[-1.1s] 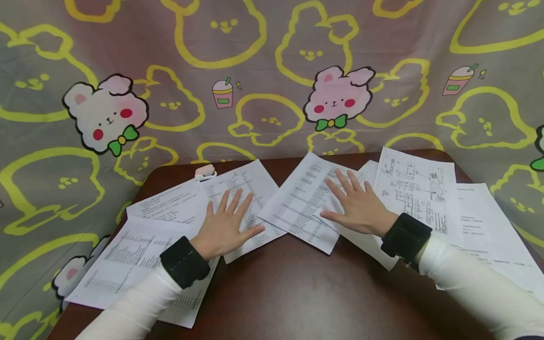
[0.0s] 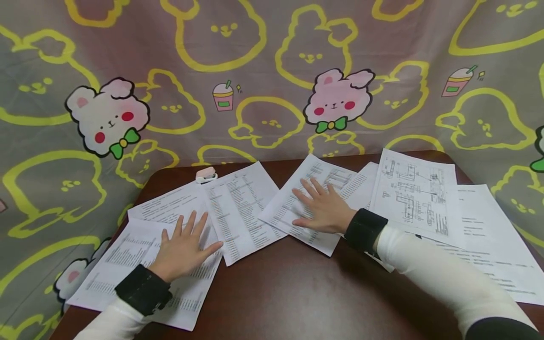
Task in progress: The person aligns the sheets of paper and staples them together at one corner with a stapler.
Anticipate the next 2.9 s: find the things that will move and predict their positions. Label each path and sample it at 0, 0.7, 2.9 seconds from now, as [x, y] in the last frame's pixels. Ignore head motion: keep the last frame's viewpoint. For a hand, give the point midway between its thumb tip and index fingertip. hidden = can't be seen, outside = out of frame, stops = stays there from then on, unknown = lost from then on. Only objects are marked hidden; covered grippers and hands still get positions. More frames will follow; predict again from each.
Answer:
printed table sheet with shaded rows: [151, 263] [151, 263] [163, 266]
left hand: [205, 226] [162, 231] unknown
right hand: [281, 204] [257, 209] [200, 232]

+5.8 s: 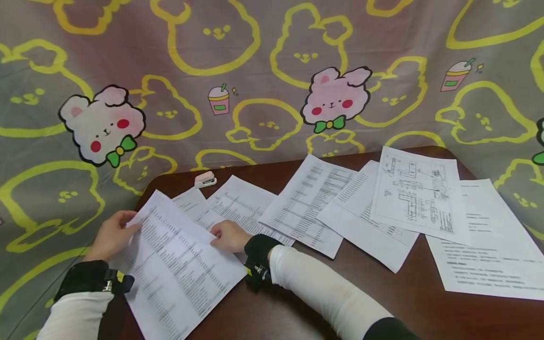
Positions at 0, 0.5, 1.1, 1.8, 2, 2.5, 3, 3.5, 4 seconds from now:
printed table sheet with shaded rows: [173, 264] [174, 248] [199, 225] [238, 221] [249, 221] [273, 220] [292, 219] [308, 222] [311, 224]
right hand: [203, 239] [212, 229] [233, 216] [264, 212] [273, 214] [293, 216] [311, 220] [326, 224] [330, 226]

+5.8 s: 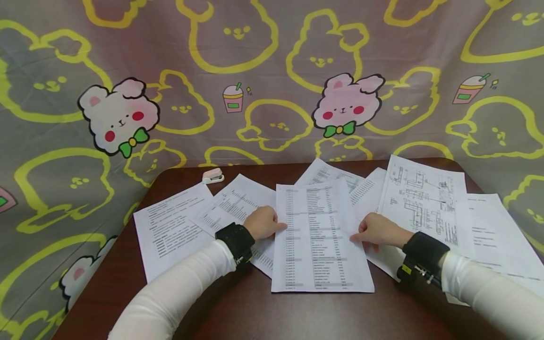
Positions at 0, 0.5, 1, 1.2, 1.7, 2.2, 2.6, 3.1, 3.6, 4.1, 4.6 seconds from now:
left hand: [270, 226] [269, 226] [267, 224] [263, 222] [249, 223] [231, 219] [211, 223] [184, 231] [159, 233] [136, 234] [137, 231]
right hand: [340, 238] [340, 238] [340, 237] [340, 235] [333, 226] [315, 217] [296, 212] [282, 210] [272, 208] [256, 206] [246, 204]

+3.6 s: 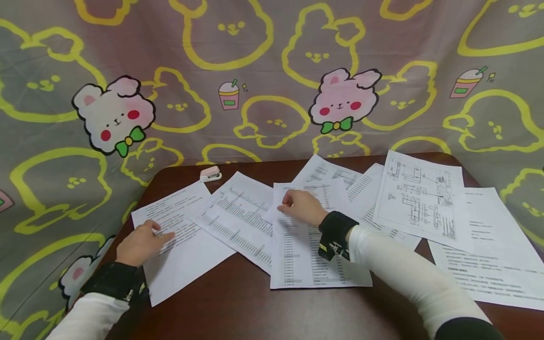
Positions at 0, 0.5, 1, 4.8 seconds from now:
left hand: [157, 232] [134, 233] [135, 230] [159, 218]
right hand: [270, 206] [253, 204] [244, 202] [201, 215]

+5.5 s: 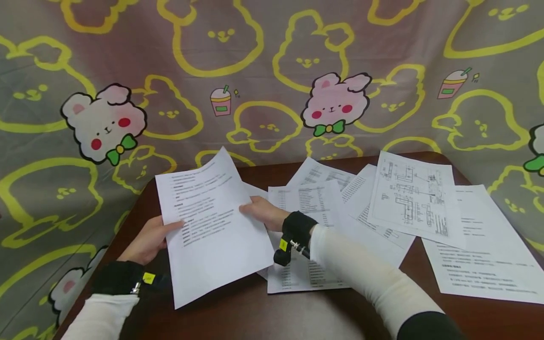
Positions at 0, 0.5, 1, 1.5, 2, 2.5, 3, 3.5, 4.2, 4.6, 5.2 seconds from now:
sheet with text paragraphs: [213, 225] [232, 221] [257, 214] [284, 214] [301, 213] [313, 217] [317, 227] [314, 232] [313, 236] [312, 236] [309, 238]
left hand: [179, 214] [198, 210] [221, 206] [239, 207] [251, 207] [260, 211] [264, 221] [263, 228] [261, 229] [260, 231] [256, 231]
right hand: [228, 205] [249, 200] [273, 197] [294, 199] [310, 198] [324, 205] [330, 216] [331, 224] [332, 227] [332, 228] [332, 222]

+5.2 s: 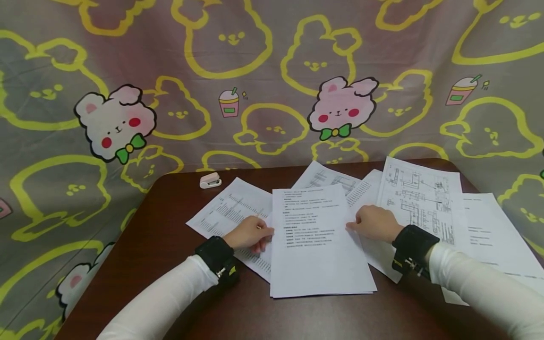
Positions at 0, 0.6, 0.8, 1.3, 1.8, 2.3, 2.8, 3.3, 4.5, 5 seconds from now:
printed sheet with narrow list columns: [240, 213] [240, 213] [240, 213] [240, 213] [240, 213] [240, 213] [240, 213] [242, 219] [233, 216] [223, 214]
left hand: [260, 233] [239, 225] [229, 225] [210, 231] [202, 233] [194, 227] [196, 221] [193, 219] [204, 223] [188, 218]
right hand: [336, 226] [327, 216] [322, 213] [302, 204] [276, 202] [256, 201] [251, 200] [252, 200] [242, 191] [246, 191]

